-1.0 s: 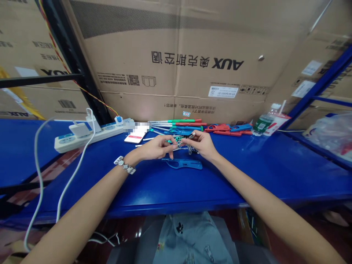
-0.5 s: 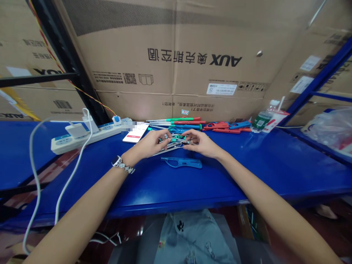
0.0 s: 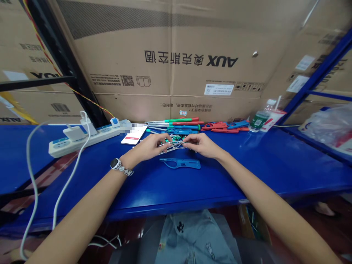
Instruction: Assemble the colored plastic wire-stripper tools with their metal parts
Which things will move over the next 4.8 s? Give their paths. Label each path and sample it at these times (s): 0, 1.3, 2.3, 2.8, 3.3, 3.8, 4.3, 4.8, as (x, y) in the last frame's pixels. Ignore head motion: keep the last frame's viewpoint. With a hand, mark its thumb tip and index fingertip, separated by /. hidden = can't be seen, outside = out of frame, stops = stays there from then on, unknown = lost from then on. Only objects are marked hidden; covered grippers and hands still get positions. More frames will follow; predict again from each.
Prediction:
metal tube assembly with clear tank: (172, 147) (173, 148) (171, 148) (171, 148) (170, 149) (170, 149) (170, 148) (165, 151)
left hand: (173, 145)/(172, 145) (175, 149)/(174, 151) (173, 149)/(175, 152) (173, 148)/(178, 149) (173, 150)/(176, 149) (172, 148)/(172, 151) (174, 148)/(170, 151) (174, 146)/(169, 151)
right hand: (182, 146)/(182, 146) (183, 144)/(179, 145) (185, 154)/(181, 151) (178, 148)/(176, 149) (174, 148)/(173, 150) (174, 151)/(175, 149) (179, 153)/(176, 146) (181, 155)/(182, 152)

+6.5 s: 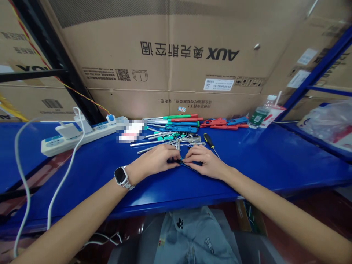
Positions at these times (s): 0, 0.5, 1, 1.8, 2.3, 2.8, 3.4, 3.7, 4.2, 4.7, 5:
blue plastic handle shell: (180, 161) (181, 160) (181, 158) (183, 156) (181, 155) (182, 155) (183, 154) stops
metal tube assembly with clear tank: (169, 161) (168, 159) (168, 157) (161, 157) (160, 156) (163, 156) stops
left hand: (178, 164)/(178, 163) (178, 162)/(178, 162) (175, 158)/(178, 161) (176, 160)/(176, 165) (178, 159)/(175, 165) (179, 157)/(182, 153) (183, 156)/(181, 151) (183, 157)/(180, 153) (183, 158)/(182, 154) (182, 158)/(184, 152) (183, 157)/(183, 151)
right hand: (186, 163)/(183, 165) (185, 165)/(182, 165) (185, 162)/(183, 163) (186, 151)/(176, 151) (181, 150)/(182, 150) (186, 156)/(181, 154) (188, 152)/(184, 152) (188, 153)/(185, 152) (190, 155)/(182, 152) (189, 162)/(183, 149) (189, 165)/(184, 153)

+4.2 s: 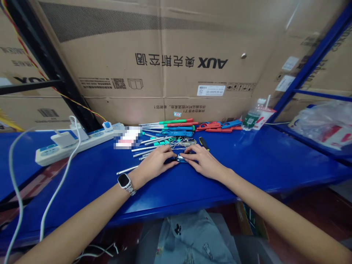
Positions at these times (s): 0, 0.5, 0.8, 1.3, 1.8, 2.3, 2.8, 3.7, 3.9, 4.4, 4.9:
metal tube assembly with clear tank: (161, 161) (161, 162) (161, 162) (164, 157) (167, 157) (168, 157) (168, 157) (168, 157) (168, 157) (168, 160) (165, 160)
left hand: (178, 162)/(178, 158) (178, 162)/(180, 156) (179, 162)/(179, 155) (165, 159)/(168, 156) (165, 156)/(170, 158) (166, 159)/(167, 160) (167, 159)/(166, 162) (167, 160)/(167, 161) (168, 158)/(169, 156) (168, 165)/(173, 156) (168, 166)/(172, 161)
right hand: (185, 160)/(178, 157) (185, 166)/(179, 153) (185, 169)/(180, 157) (185, 158)/(182, 154) (175, 157)/(173, 159) (178, 156)/(177, 159) (180, 156)/(179, 160) (179, 156)/(176, 160) (179, 155)/(177, 159) (186, 165)/(177, 164) (188, 164)/(178, 160)

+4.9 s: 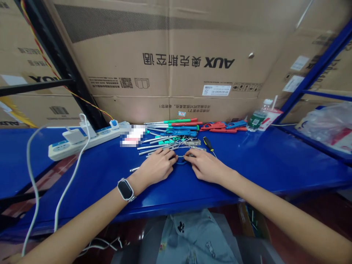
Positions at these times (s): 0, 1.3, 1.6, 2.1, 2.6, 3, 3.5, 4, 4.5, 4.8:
right hand: (192, 163)/(182, 159) (186, 154)/(184, 158) (186, 157)/(186, 161) (184, 170)/(181, 155) (187, 169)/(183, 152) (188, 170)/(186, 160) (186, 157)/(185, 159) (187, 155)/(184, 158) (187, 155)/(188, 159) (191, 161)/(188, 161)

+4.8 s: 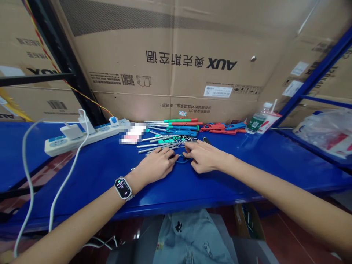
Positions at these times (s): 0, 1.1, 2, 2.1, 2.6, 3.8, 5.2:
left hand: (175, 162)/(178, 158) (180, 164)/(181, 159) (179, 164)/(180, 159) (179, 165)/(180, 159) (179, 164)/(180, 157) (167, 156)/(172, 158) (177, 143)/(182, 132)
right hand: (191, 160)/(187, 160) (190, 163)/(183, 157) (190, 164)/(187, 160) (190, 165)/(184, 157) (186, 168)/(184, 157) (187, 167)/(183, 159) (191, 138)/(182, 131)

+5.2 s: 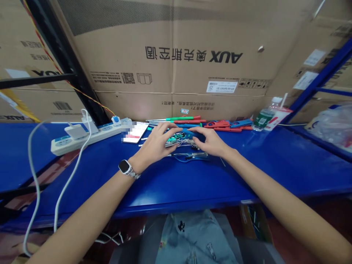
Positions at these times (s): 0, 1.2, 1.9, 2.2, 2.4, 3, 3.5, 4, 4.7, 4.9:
small green plastic piece: hidden hidden hidden hidden hidden (177, 138) (178, 135) (184, 139) stops
left hand: (179, 142)/(184, 131) (150, 137)/(153, 137) (169, 141)/(171, 142) (168, 141)/(170, 141) (170, 138)/(172, 139) (172, 142)/(172, 143) (172, 139)/(173, 138) (183, 143)/(182, 142) (183, 142)/(184, 141) (183, 141)/(184, 136)
right hand: (193, 137)/(184, 129) (167, 132)/(165, 133) (180, 137)/(181, 138) (183, 136)/(181, 138) (184, 133)/(183, 136) (181, 138)/(182, 140) (182, 130)/(181, 133) (187, 136)/(187, 137) (184, 139)/(189, 146) (186, 139)/(185, 138)

